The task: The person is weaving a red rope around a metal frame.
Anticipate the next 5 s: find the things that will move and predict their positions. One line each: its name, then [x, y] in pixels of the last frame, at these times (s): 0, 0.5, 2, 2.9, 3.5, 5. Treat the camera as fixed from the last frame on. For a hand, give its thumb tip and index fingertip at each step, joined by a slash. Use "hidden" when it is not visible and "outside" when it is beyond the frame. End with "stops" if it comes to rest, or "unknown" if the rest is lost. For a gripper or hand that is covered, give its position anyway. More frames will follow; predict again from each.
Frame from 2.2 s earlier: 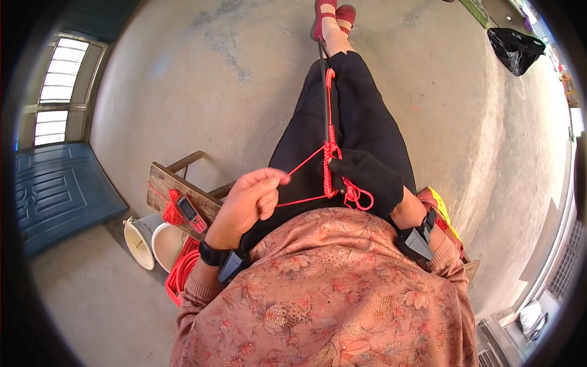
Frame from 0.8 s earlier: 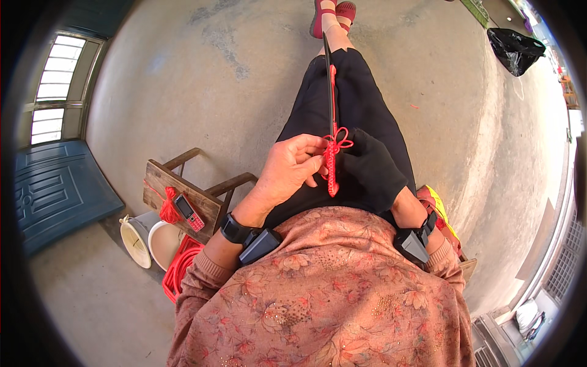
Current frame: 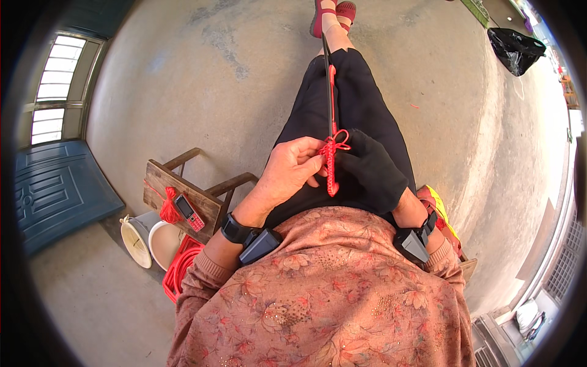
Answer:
red rope bundle: [332, 147] [330, 147] [323, 144] [324, 145] [322, 146] [272, 158]
left hand: [324, 155]/[329, 150] [321, 154]/[326, 149] [312, 145]/[312, 139] [314, 147]/[314, 143] [308, 145]/[311, 140] [269, 150]/[285, 138]
right hand: [337, 156]/[332, 145] [338, 150]/[334, 142] [339, 149]/[335, 144] [339, 146]/[335, 142] [339, 148]/[335, 145] [344, 132]/[347, 113]

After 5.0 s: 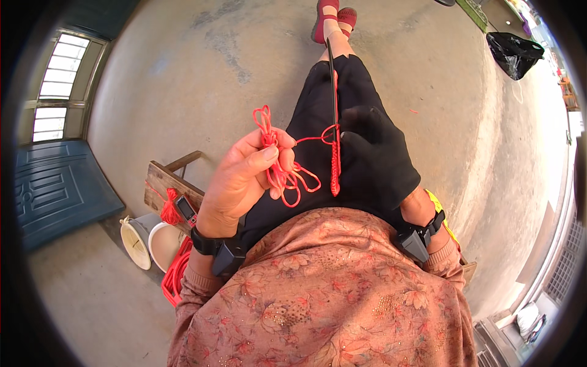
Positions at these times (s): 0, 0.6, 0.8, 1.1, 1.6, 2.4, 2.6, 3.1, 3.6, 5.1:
red rope bundle: [275, 158] [268, 157] [297, 157] [313, 156] [309, 155] [307, 156] [310, 156] [312, 155] stops
left hand: [273, 150]/[288, 140] [275, 142]/[283, 137] [313, 156]/[315, 148] [340, 171]/[332, 154] [330, 167]/[328, 163] [318, 156]/[319, 151] stops
right hand: [344, 134]/[348, 116] [340, 146]/[335, 150] [358, 134]/[350, 141] [361, 140]/[353, 147] [365, 137]/[360, 146] [364, 138]/[367, 149] [360, 139]/[354, 143] [366, 136]/[357, 127] [356, 148]/[349, 144] [345, 155]/[340, 150]

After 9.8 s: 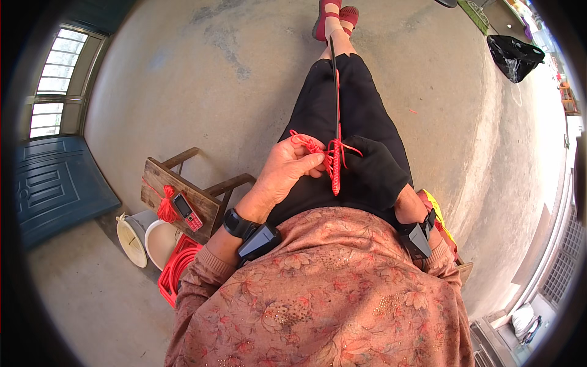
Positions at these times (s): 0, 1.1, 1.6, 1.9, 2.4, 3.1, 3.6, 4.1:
red rope bundle: [318, 150] [318, 151] [318, 151] [314, 146] [313, 143] [342, 137] [444, 176] [354, 197]
left hand: [321, 153]/[322, 147] [319, 153]/[320, 146] [319, 152]/[321, 146] [313, 147]/[314, 140] [312, 143]/[312, 137] [321, 137]/[321, 133] [291, 110]/[334, 124] [296, 161]/[305, 163]
right hand: [340, 153]/[337, 148] [342, 152]/[338, 148] [343, 151]/[338, 148] [349, 148]/[343, 144] [377, 131]/[376, 117] [358, 137]/[354, 136] [425, 158]/[413, 149] [328, 180]/[320, 176]

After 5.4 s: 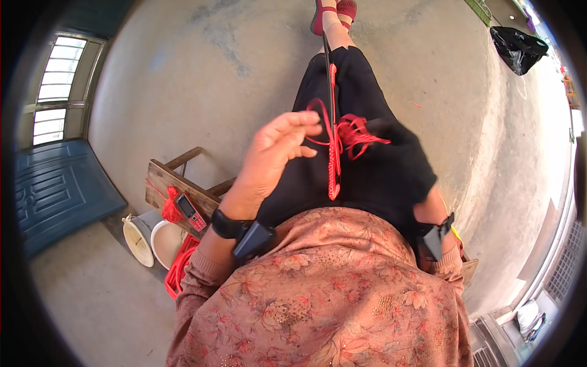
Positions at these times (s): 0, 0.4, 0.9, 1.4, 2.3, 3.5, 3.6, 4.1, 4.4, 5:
red rope bundle: [352, 134] [325, 142] [195, 124] [291, 135] [327, 136] [371, 110] [408, 124] [360, 165] [338, 161] [338, 138]
black metal frame partly wrapped in red rope: [333, 125] [328, 123] [331, 126] [333, 123] [330, 124] [333, 125] [333, 125] [327, 125] [315, 125] [333, 123]
left hand: [304, 132]/[314, 120] [327, 154]/[329, 152] [178, 121]/[192, 109] [317, 139]/[310, 134] [322, 154]/[329, 155] [306, 140]/[321, 126] [319, 141]/[359, 136] [270, 147]/[289, 147] [269, 182]/[277, 192] [313, 147]/[325, 138]
right hand: [373, 146]/[370, 128] [333, 148]/[337, 131] [321, 133]/[320, 104] [381, 136]/[367, 151] [337, 153]/[340, 147] [390, 112]/[384, 114] [432, 114]/[417, 99] [385, 184]/[382, 166] [344, 164]/[339, 159] [347, 152]/[352, 147]

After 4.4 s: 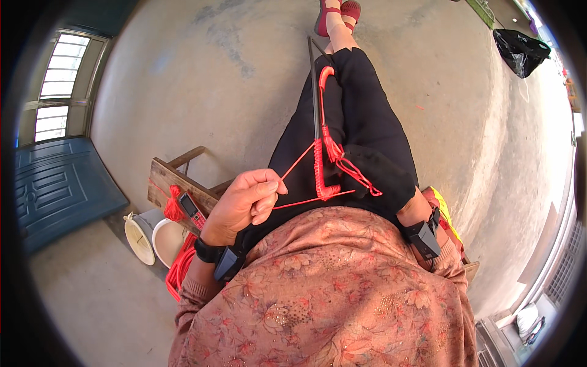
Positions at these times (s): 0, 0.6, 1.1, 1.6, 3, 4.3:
red rope bundle: [341, 161] [342, 138] [337, 140] [337, 139] [330, 143] [324, 143]
black metal frame partly wrapped in red rope: [319, 126] [337, 124] stops
left hand: [273, 181]/[281, 191] [317, 147]/[329, 138] [324, 153]/[330, 156] [328, 154]/[329, 157] [325, 157]/[324, 161] [321, 151]/[320, 158]
right hand: [347, 165]/[343, 159] [351, 153]/[356, 148] [340, 159]/[346, 156] [340, 157]/[341, 155] [341, 154]/[332, 152] [342, 152]/[335, 150]

